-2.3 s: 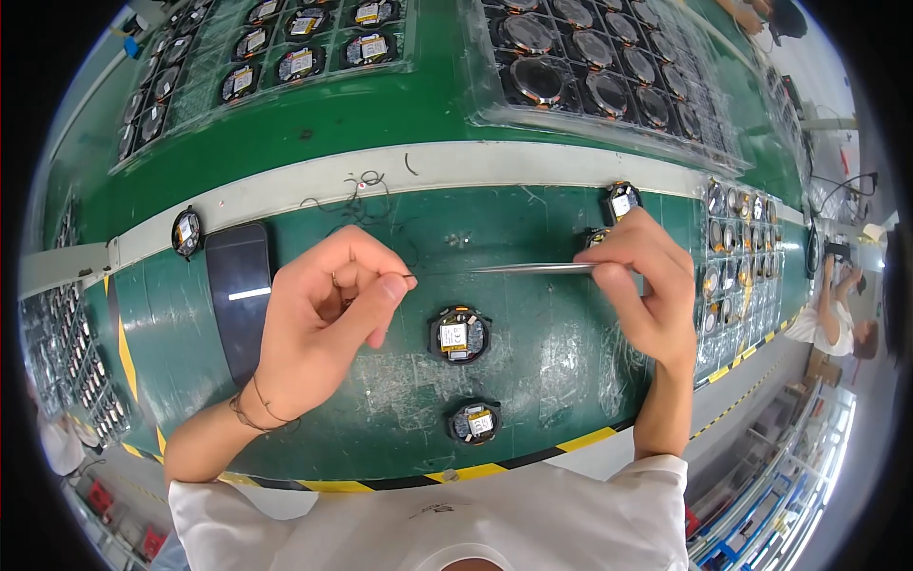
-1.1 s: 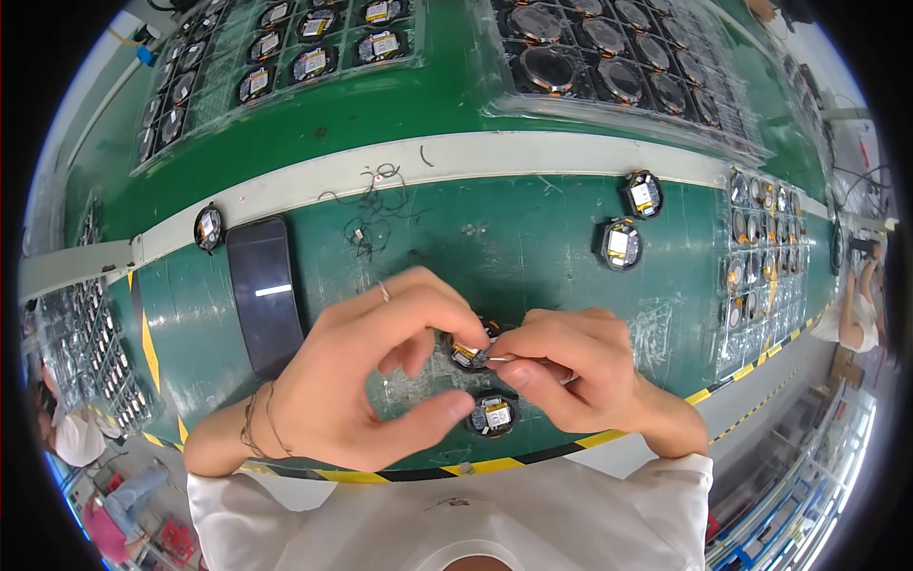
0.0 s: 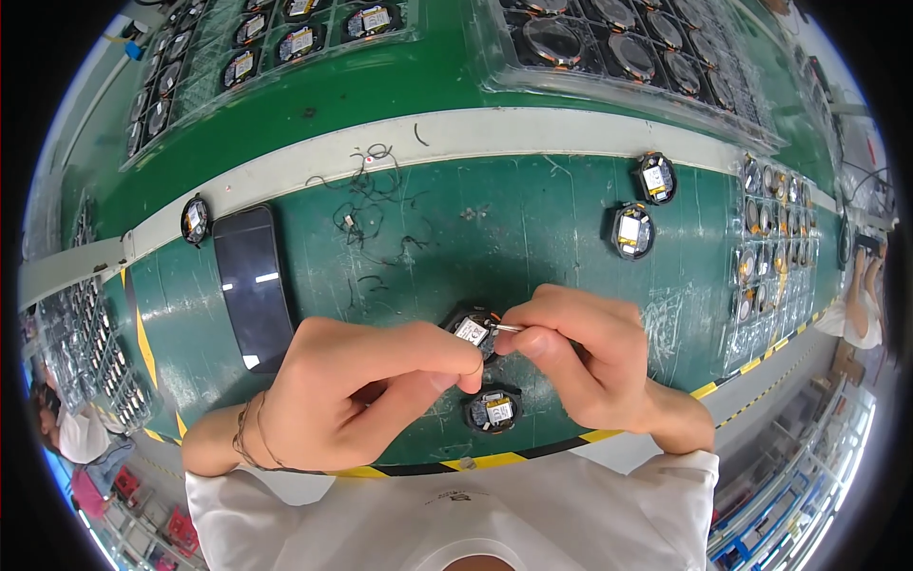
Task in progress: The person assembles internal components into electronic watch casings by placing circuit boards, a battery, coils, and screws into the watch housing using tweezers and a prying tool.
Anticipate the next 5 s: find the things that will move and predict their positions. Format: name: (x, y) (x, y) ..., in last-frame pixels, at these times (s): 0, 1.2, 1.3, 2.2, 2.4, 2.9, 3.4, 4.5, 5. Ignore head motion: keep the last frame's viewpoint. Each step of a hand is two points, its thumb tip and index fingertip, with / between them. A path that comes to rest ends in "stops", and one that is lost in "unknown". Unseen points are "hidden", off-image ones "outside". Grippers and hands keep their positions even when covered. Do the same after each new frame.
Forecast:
metal tweezers: (516, 330) (528, 296) (551, 292) (629, 244) (590, 264) (504, 306) (479, 343) (554, 264) (518, 255)
open black watch casing with battery: (472, 334) (461, 325) (467, 326) (475, 338) (471, 339) (471, 339) (469, 346) (473, 337) (234, 43)
thin black adhesive strip: hidden (465, 353) (475, 348) (563, 278) hidden hidden hidden hidden hidden
left hand: (426, 365)/(452, 383) (416, 289)/(501, 289) (435, 314)/(501, 287) (446, 336)/(461, 316) (409, 299)/(420, 288) (448, 326)/(470, 286) (438, 338)/(444, 338) (458, 381)/(478, 304) (257, 40)/(235, 40)
right hand: (513, 337)/(506, 327) (499, 336)/(499, 334) (503, 329)/(503, 328) (577, 266)/(570, 260) (579, 240)/(564, 238) (507, 325)/(491, 304) (486, 355)/(477, 333) (536, 273)/(537, 259) (507, 261)/(518, 260)

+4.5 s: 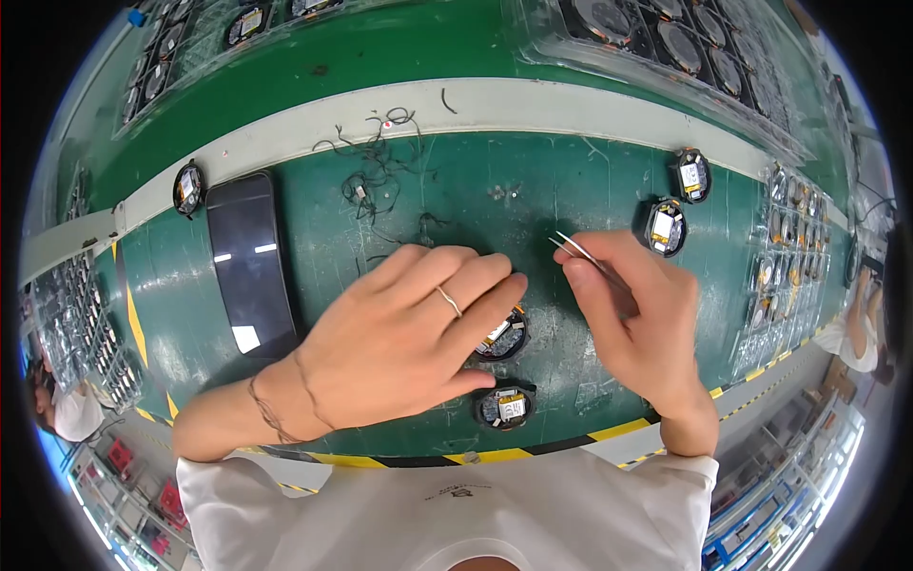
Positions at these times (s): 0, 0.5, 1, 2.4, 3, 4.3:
metal tweezers: (591, 261) (552, 246) (539, 248) (604, 223) (584, 307) (560, 333)
open black watch casing with battery: (499, 331) outside hidden hidden hidden hidden
open black watch casing with battery: (505, 405) (505, 405) (505, 405) (460, 304) (515, 343) (522, 357)
open black watch casing with battery: (690, 176) (690, 176) (690, 176) (584, 253) (610, 249) (610, 249)
left hand: (476, 375)/(507, 297) outside outside (465, 356)/(479, 250) (478, 375)/(513, 294) (484, 375)/(508, 305)
right hand: (571, 268)/(574, 254) (539, 252)/(551, 252) (528, 251)/(541, 253) (595, 244)/(615, 223) (588, 317)/(595, 291) (577, 338)/(591, 315)

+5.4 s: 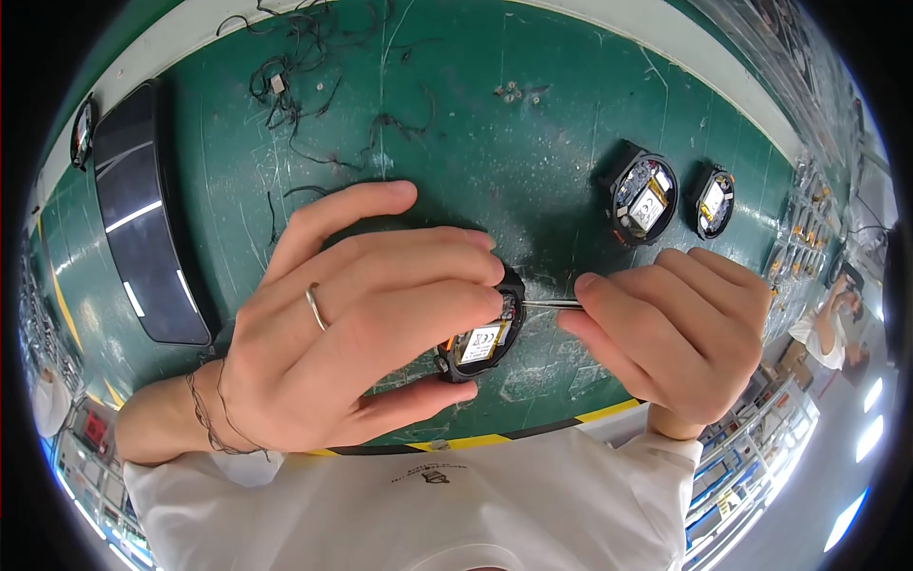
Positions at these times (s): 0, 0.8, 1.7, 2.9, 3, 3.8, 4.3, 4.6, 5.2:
metal tweezers: (556, 303) (510, 316) (506, 319) (484, 351) (486, 350) (494, 352) (489, 363) (492, 364) (491, 349)
open black watch casing with battery: (482, 327) (481, 320) (475, 335) (475, 319) (486, 321) (493, 331) (469, 320) (446, 318) (432, 314)
left hand: (447, 374)/(485, 296) (452, 354)/(482, 277) (457, 351)/(482, 281) (430, 347)/(468, 268) (426, 345)/(465, 274) (436, 344)/(472, 274) (433, 350)/(454, 255) (425, 345)/(439, 247) (427, 341)/(414, 244)
right hand: (559, 328)/(599, 292) (516, 334)/(546, 296) (496, 324)/(524, 298) (513, 356)/(530, 331) (512, 356)/(529, 333) (502, 356)/(522, 334) (525, 359)/(541, 365) (525, 359)/(540, 365) (488, 350)/(515, 322)

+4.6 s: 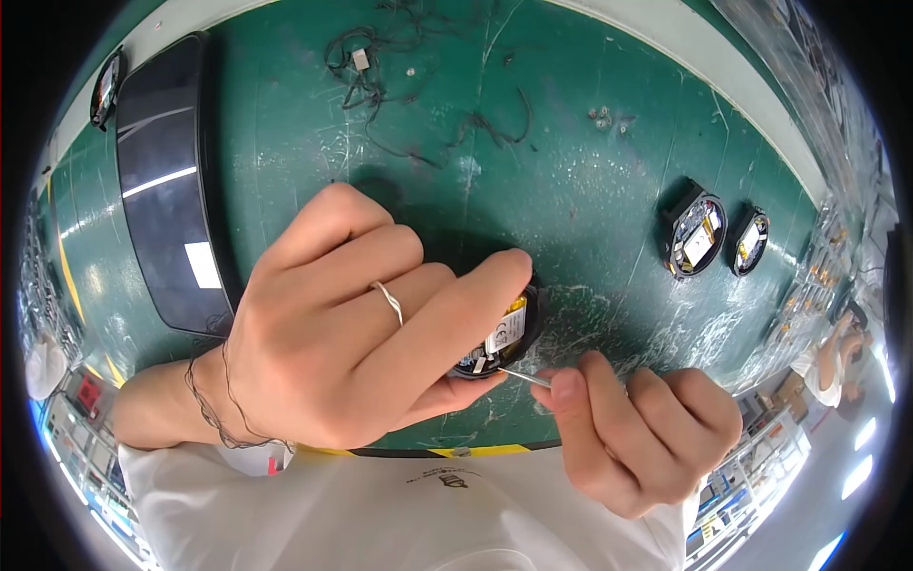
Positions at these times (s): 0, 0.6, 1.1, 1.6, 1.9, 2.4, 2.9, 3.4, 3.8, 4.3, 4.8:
metal tweezers: (535, 380) (535, 365) (529, 365) (537, 361) (540, 365) (552, 351) (545, 349) (609, 353) (556, 361) (611, 415) (614, 422)
open black watch casing with battery: (498, 331) (484, 326) (487, 326) (510, 301) (518, 300) (516, 316) (513, 296) (516, 301) (519, 313) (550, 347) (563, 345)
left hand: (466, 355)/(506, 260) (469, 351)/(483, 255) (467, 350)/(485, 262) (463, 353)/(502, 258) (466, 358)/(502, 263) (452, 349)/(531, 271) (464, 343)/(480, 346) (464, 350)/(477, 352) (471, 364)/(478, 367) (487, 402)/(504, 405) (491, 391)/(498, 394)
right hand: (568, 378)/(582, 385) (529, 365)/(564, 341) (542, 357)/(569, 347) (529, 354)/(577, 350) (533, 366)/(584, 355) (542, 360)/(582, 339) (562, 341)/(581, 334) (584, 329)/(600, 289) (490, 355)/(547, 235) (495, 403)/(579, 250) (512, 384)/(565, 253)

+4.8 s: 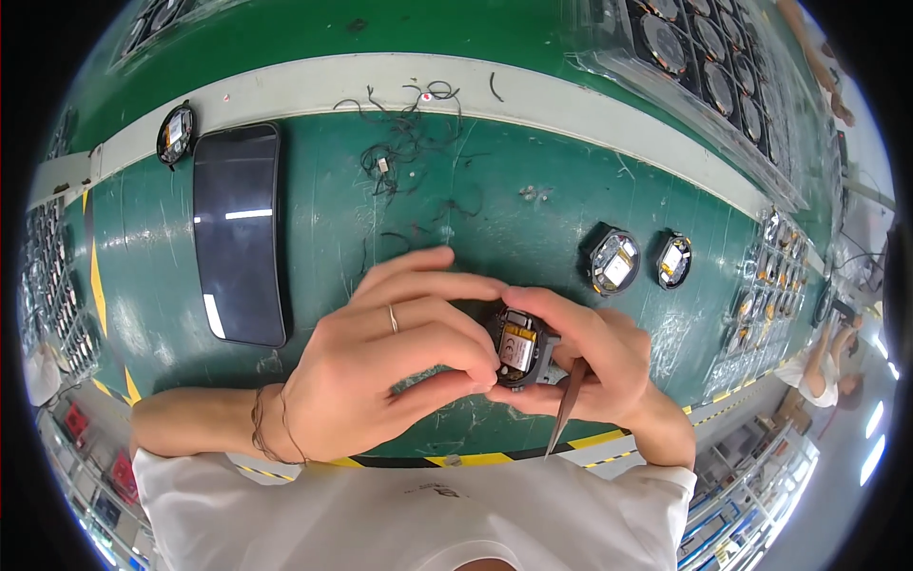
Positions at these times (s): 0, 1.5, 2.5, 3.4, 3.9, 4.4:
metal tweezers: (566, 403) (548, 400) (549, 402) (587, 410) (551, 414) (576, 388)
open black watch casing with battery: (519, 348) (508, 356) (499, 362) (529, 397) (507, 410) (507, 376)
thin black adhesive strip: hidden hidden (347, 292) (456, 336) (470, 357) (421, 260)
left hand: (470, 385)/(474, 380) (378, 344)/(317, 291) (162, 214)/(163, 126) (420, 431)/(368, 392) (384, 279)/(237, 328) (392, 248)/(377, 281)
right hand: (487, 387)/(510, 280) (493, 392)/(495, 302) (497, 392)/(485, 317) (527, 436)/(509, 355) (512, 450)/(483, 379) (513, 423)/(482, 326)

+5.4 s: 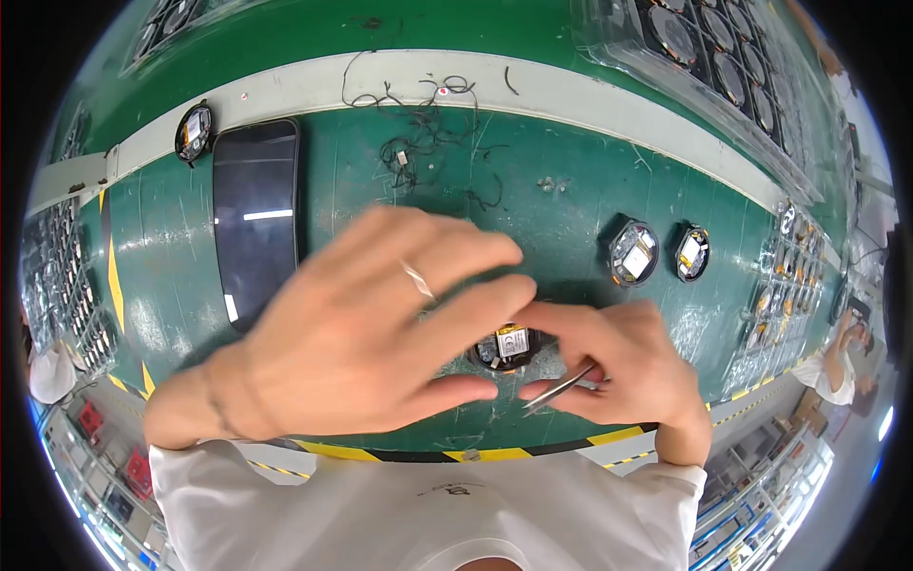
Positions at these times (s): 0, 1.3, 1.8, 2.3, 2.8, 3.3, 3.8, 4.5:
metal tweezers: (561, 385) (543, 335) (525, 359) (514, 359) (508, 365) (513, 363) (532, 362) (524, 358)
open black watch casing with battery: (506, 341) (511, 348) (510, 352) (515, 327) (512, 328) (516, 326) (518, 325) (522, 338)
left hand: (473, 393)/(504, 297) (486, 375)/(508, 307) (481, 363)/(514, 302) (480, 352)/(508, 279) (476, 349)/(509, 281) (485, 348)/(508, 280) (490, 354)/(510, 279) (475, 357)/(508, 296)
right hand: (532, 390)/(519, 316) (574, 353)/(562, 320) (552, 360)/(553, 337) (533, 364)/(533, 337) (537, 371)/(527, 346) (544, 376)/(532, 343) (531, 364)/(530, 335) (553, 357)/(548, 342)

